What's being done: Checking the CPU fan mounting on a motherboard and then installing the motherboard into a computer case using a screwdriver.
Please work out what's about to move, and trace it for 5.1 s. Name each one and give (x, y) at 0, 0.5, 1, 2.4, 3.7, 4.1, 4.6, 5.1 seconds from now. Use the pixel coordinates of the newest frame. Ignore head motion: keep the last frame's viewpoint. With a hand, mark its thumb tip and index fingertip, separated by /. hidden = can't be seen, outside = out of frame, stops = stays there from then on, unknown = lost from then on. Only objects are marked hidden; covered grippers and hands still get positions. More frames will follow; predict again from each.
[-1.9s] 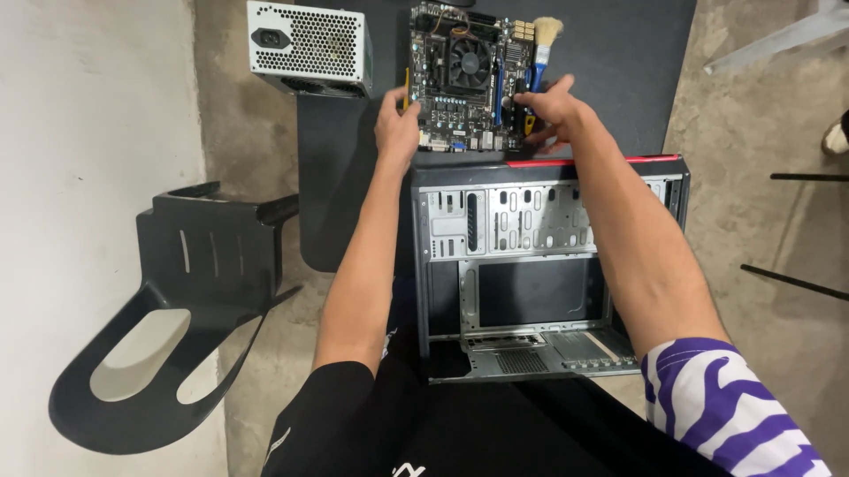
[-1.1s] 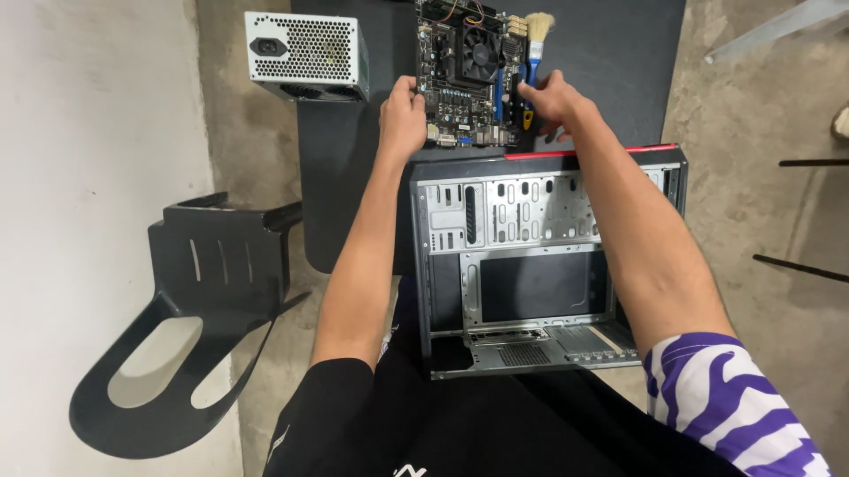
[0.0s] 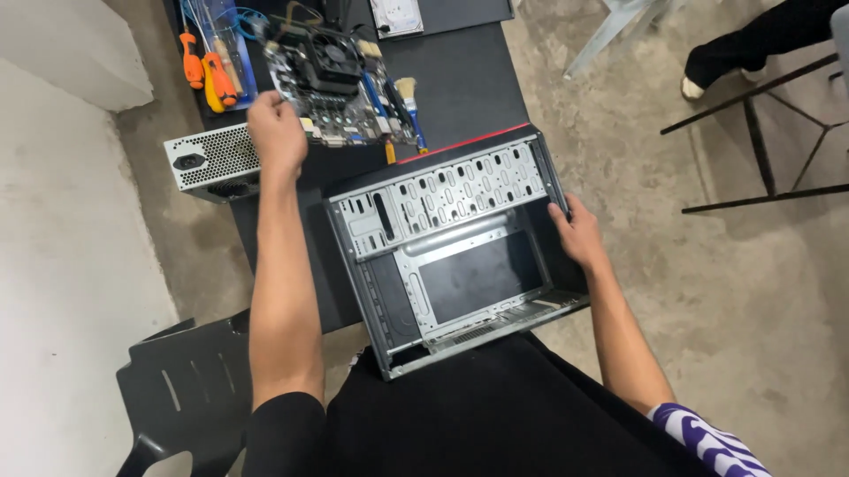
motherboard with CPU fan: (338, 87) (357, 143) (486, 247) (467, 265) (459, 274) stops
open computer case: (458, 252) (459, 256) (457, 235) stops
left hand: (282, 105)/(288, 95) (292, 207)/(295, 184) (418, 295)/(426, 279) (427, 285)/(421, 280) (416, 286)/(403, 278) stops
right hand: (552, 202)/(555, 198) (557, 204)/(560, 182) (556, 214)/(544, 196) (510, 244)/(519, 233) (495, 256)/(500, 235) (495, 259)/(501, 232) (495, 258)/(496, 218) (492, 262)/(505, 218)

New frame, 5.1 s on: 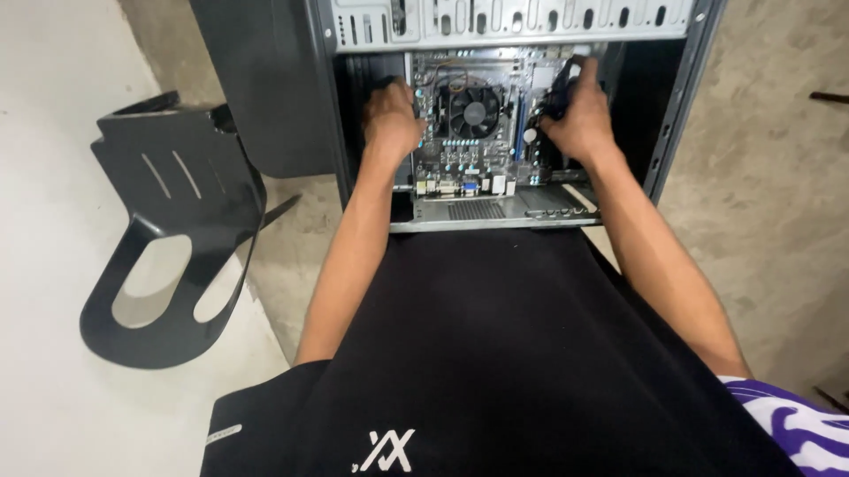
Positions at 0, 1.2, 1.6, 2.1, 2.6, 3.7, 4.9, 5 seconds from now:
left hand: (422, 126)/(410, 107) (426, 129)/(413, 113) (424, 128)/(410, 109) (431, 127)/(413, 110) (426, 129)/(413, 111) (427, 129)/(411, 115) (495, 67)/(482, 51) (503, 64)/(478, 62)
right hand: (541, 124)/(589, 58) (546, 118)/(573, 67) (543, 117)/(573, 79) (549, 113)/(574, 64) (547, 117)/(579, 68) (546, 118)/(570, 65) (542, 126)/(576, 73) (543, 127)/(574, 73)

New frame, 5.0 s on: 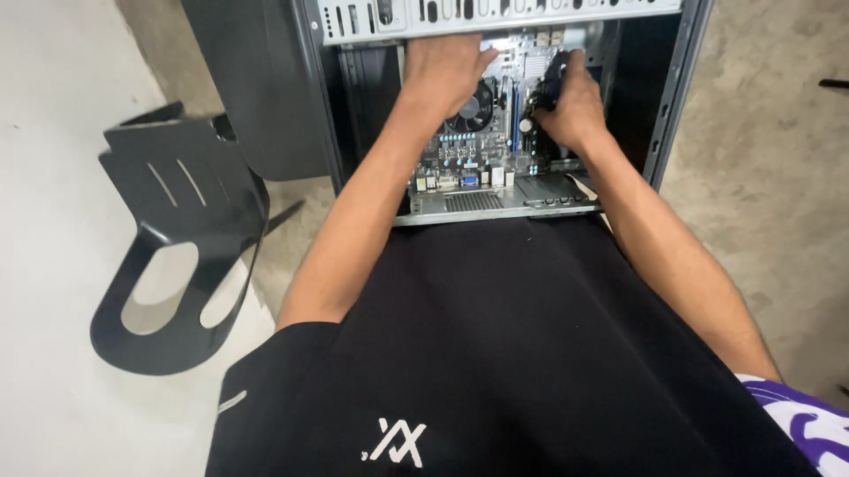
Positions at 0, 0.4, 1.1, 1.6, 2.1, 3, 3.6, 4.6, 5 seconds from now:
motherboard with CPU fan: (486, 113) (486, 112) (489, 113) (487, 115) (486, 115) (476, 129) stops
open computer case: (499, 61) (499, 61) (499, 61) (501, 59) (499, 80) (483, 68) stops
yellow-handled screwdriver: hidden hidden hidden hidden outside outside outside (655, 182) (627, 181)
small screw: hidden hidden hidden hidden hidden hidden hidden (508, 78) (526, 96)
left hand: (492, 52)/(468, 51) (501, 65)/(476, 41) (502, 57)/(479, 51) (513, 56)/(472, 79) (506, 64)/(489, 53) outside outside (502, 94)/(500, 30) (522, 106)/(530, 66)
right hand: (536, 115)/(565, 59) (535, 114)/(566, 56) (533, 121)/(572, 58) (649, 144)/(655, 110) outside outside (599, 29)/outside (683, 173)/(703, 146) (645, 188)/(663, 163)

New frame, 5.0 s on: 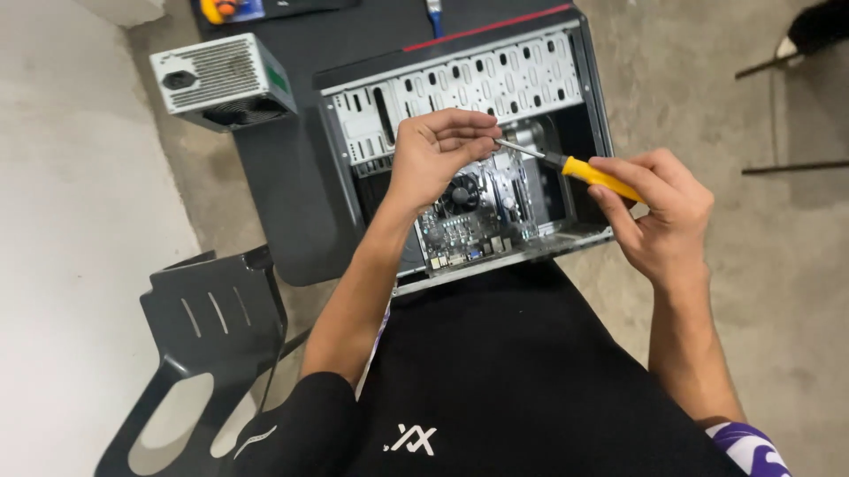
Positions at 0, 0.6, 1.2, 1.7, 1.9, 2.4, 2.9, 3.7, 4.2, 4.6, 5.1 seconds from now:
yellow-handled screwdriver: (573, 167) (585, 189) (572, 176) (535, 169) (528, 161) (517, 156) (502, 156) (492, 151) stops
small screw: (497, 140) (525, 165) (517, 157) hidden hidden hidden hidden hidden hidden hidden hidden
left hand: (496, 147)/(496, 123) (520, 167)/(522, 146) (516, 160)/(513, 143) (478, 160)/(508, 149) (471, 165)/(504, 142) (483, 175)/(499, 148) (473, 170)/(489, 164) (500, 169)/(505, 154) (491, 163)/(498, 164) (492, 162)/(503, 159) (501, 167)/(506, 153)
right hand: (592, 182)/(596, 162) (597, 201)/(599, 187) (586, 185)/(582, 172) (542, 171)/(546, 166) (530, 162)/(538, 164) (513, 155)/(526, 155) (502, 153)/(517, 140) (498, 144)/(513, 143) (488, 153)/(507, 136) (491, 151)/(498, 142) (484, 146)/(506, 149)

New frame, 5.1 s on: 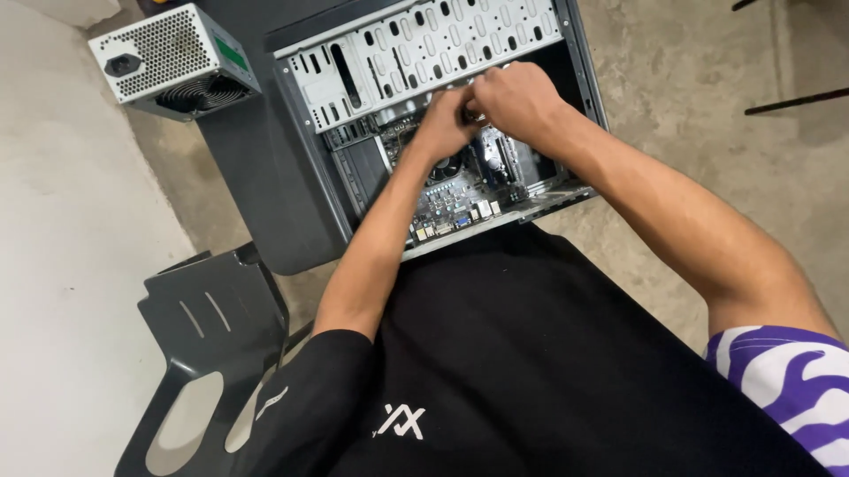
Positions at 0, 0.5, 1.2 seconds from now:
left hand: (487, 123)/(490, 108) (488, 121)/(489, 107) (470, 136)/(474, 125)
right hand: (465, 102)/(489, 103) (470, 105)/(514, 111) (482, 94)/(494, 103)

